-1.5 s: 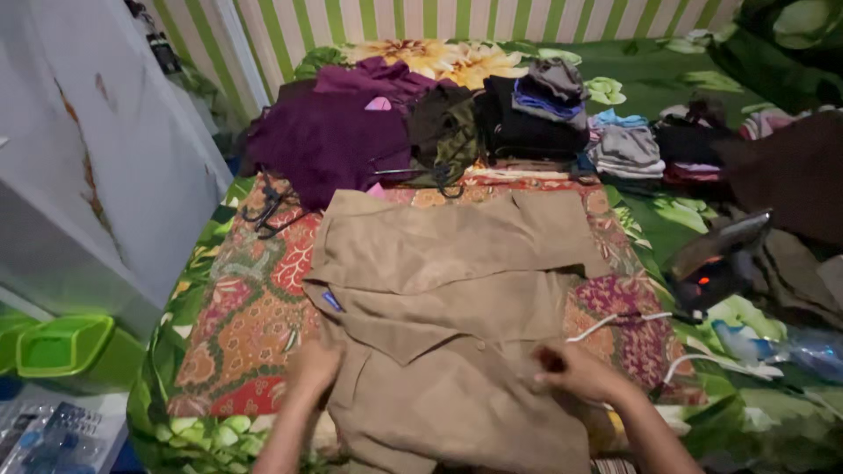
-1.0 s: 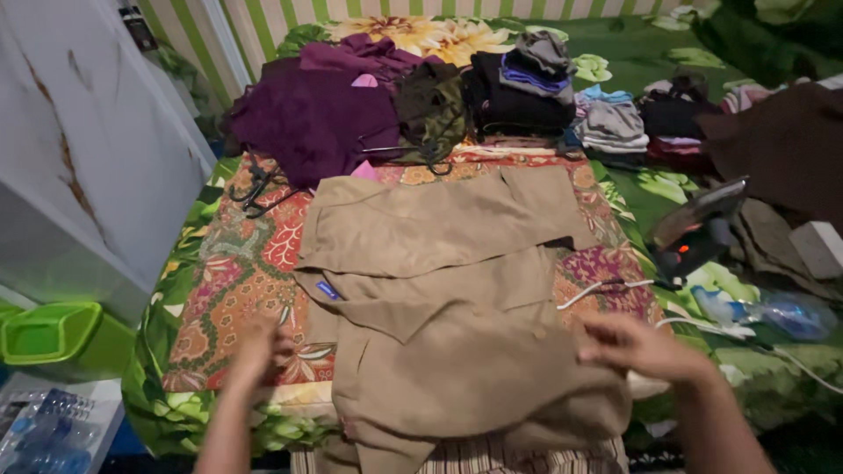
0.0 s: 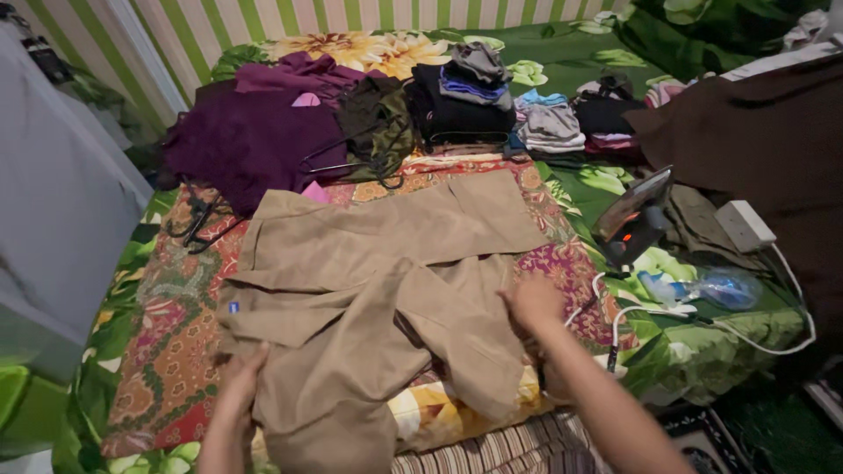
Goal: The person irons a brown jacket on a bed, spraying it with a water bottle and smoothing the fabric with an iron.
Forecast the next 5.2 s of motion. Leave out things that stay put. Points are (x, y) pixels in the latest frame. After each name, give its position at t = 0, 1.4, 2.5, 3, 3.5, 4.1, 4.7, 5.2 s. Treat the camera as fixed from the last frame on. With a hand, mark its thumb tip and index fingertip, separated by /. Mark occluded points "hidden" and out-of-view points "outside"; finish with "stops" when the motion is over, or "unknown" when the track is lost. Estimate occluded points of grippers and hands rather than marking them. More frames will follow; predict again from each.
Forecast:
brown jacket: (382, 300) (401, 301) (406, 303) (411, 284) (416, 317) (423, 279) (398, 293) (398, 301)
left hand: (268, 347)/(259, 348) (271, 437)/(254, 441) (242, 299)/(248, 291) (288, 216)/(280, 217) (246, 284)/(222, 301) (233, 100)/(218, 89) (251, 311)/(222, 286) (330, 312)/(313, 296)
right hand: (504, 291)/(521, 282) (506, 369)/(519, 313) (479, 289)/(492, 261) (478, 286)/(492, 262) (474, 284)/(488, 260) (477, 282)/(491, 257) (496, 286)/(514, 260) (340, 297)/(338, 291)

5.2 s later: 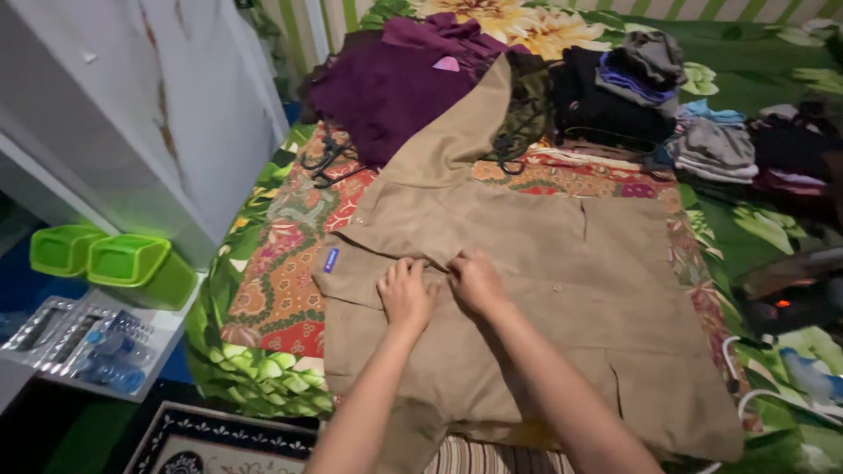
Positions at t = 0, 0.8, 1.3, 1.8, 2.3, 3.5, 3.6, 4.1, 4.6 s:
left hand: (439, 285)/(427, 266) (440, 281)/(429, 275) (438, 279)/(428, 275) (436, 283)/(430, 276) (440, 284)/(430, 276) (442, 282)/(427, 281) (440, 280)/(428, 281) (433, 278)/(421, 274) (439, 271)/(409, 253)
right hand: (451, 273)/(449, 267) (449, 276)/(450, 273) (451, 279)/(450, 275) (451, 281)/(450, 280) (446, 287)/(449, 282) (446, 289)/(451, 278) (448, 288)/(454, 277) (459, 303)/(466, 278) (641, 335)/(667, 330)

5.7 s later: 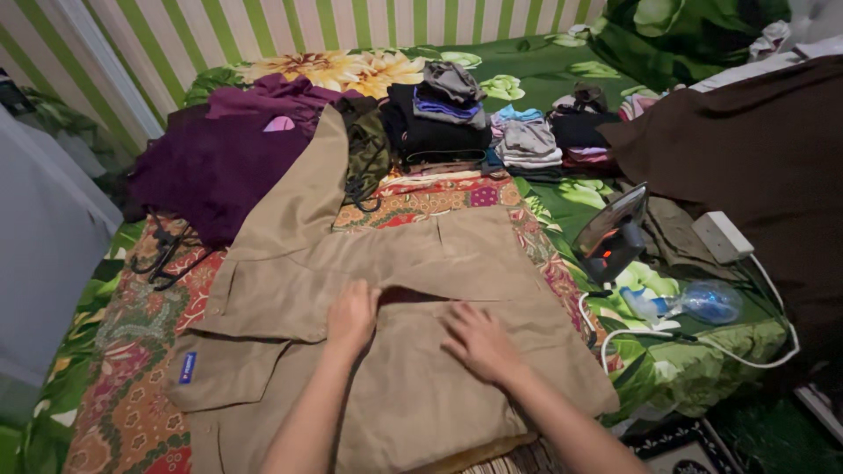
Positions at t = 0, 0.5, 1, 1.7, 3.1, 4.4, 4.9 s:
brown jacket: (395, 323) (386, 336) (377, 339) (390, 322) (402, 337) (398, 320) (398, 320)
blue spray bottle: (695, 303) (695, 303) (695, 303) (697, 300) (505, 457) (721, 346) (702, 323)
left hand: (375, 288)/(363, 294) (287, 361)/(282, 336) (194, 385)/(176, 374) (304, 342)/(283, 322) (188, 439)/(191, 443) (403, 357)/(382, 321) (399, 355)/(377, 321)
right hand: (445, 345)/(448, 318) (526, 295)/(527, 268) (531, 300)/(534, 280) (678, 300)/(665, 276) (470, 452)/(463, 442) (669, 334)/(650, 302) (614, 255)/(628, 247)

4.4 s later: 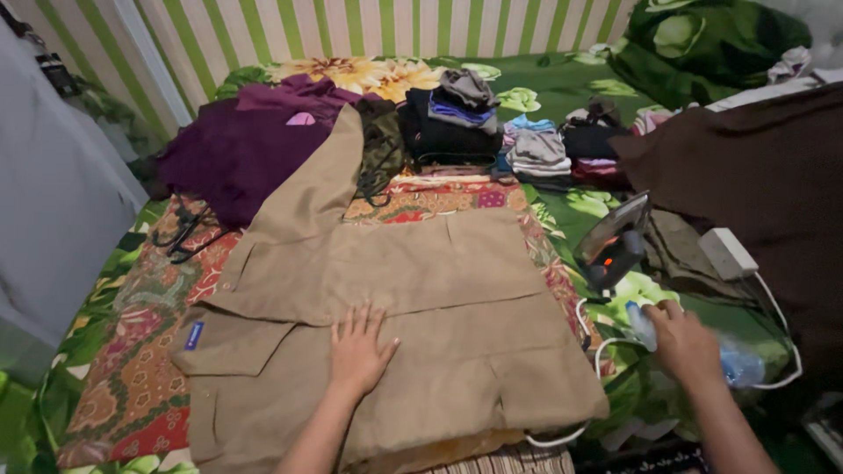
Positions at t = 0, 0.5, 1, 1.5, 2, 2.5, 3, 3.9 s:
blue spray bottle: (711, 353) (684, 330) stops
electric clothes iron: (613, 245) (627, 236) (495, 168) (333, 283) (351, 288) (318, 286) (312, 267) (334, 294)
left hand: (397, 343)/(380, 308) (394, 341)/(375, 308) (212, 317)/(198, 297) (201, 314)/(195, 310) stops
right hand: (661, 339)/(643, 307) (612, 260)/(627, 253) (490, 191)/(500, 180) (266, 274)/(293, 261) (280, 287)/(309, 271) (251, 272)/(278, 257) (247, 257)/(277, 244) (259, 300)/(284, 274)

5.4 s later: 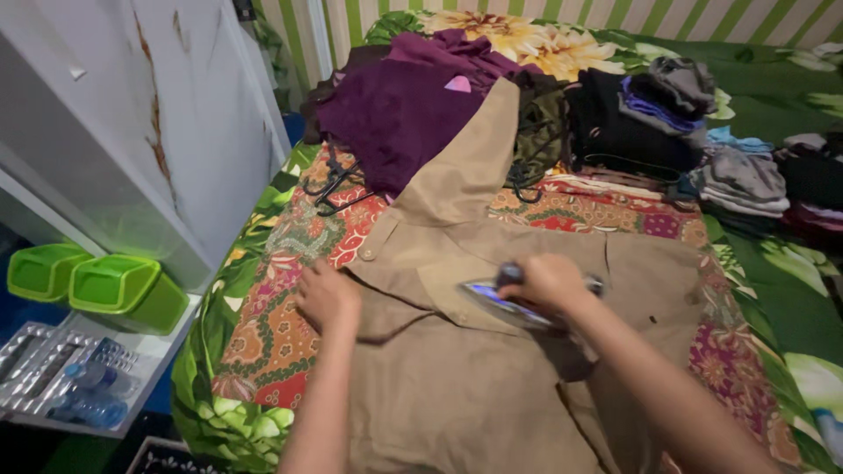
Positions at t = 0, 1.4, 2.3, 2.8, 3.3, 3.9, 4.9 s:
electric clothes iron: (527, 300) (475, 246) (504, 272) (511, 248) (526, 263) (533, 277) (521, 299)
left hand: (332, 271)/(322, 263) (417, 270)/(395, 241) stops
right hand: (499, 299)/(518, 275) (445, 236)/(474, 227) (477, 264)/(503, 251) (485, 234)/(515, 226) (498, 251)/(528, 242) (508, 266)/(532, 250) (498, 305)/(515, 282)

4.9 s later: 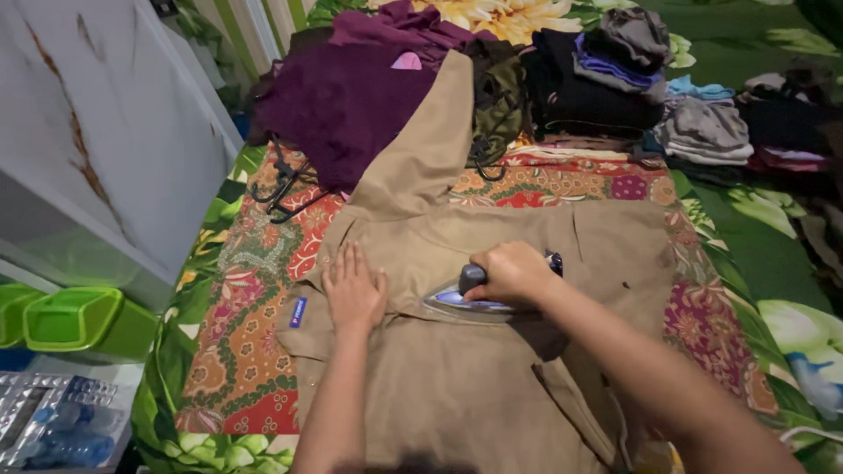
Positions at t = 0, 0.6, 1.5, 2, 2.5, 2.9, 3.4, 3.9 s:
electric clothes iron: (490, 292) (547, 279) (513, 247) (527, 256) (554, 272) (556, 243) (571, 254) (552, 280)
right hand: (467, 302)/(483, 275) (516, 268)/(550, 260) (492, 223)/(518, 216) (510, 232)/(535, 233) (546, 242)/(567, 239) (558, 207)/(578, 206) (568, 226)/(587, 226) (535, 264)/(553, 250)

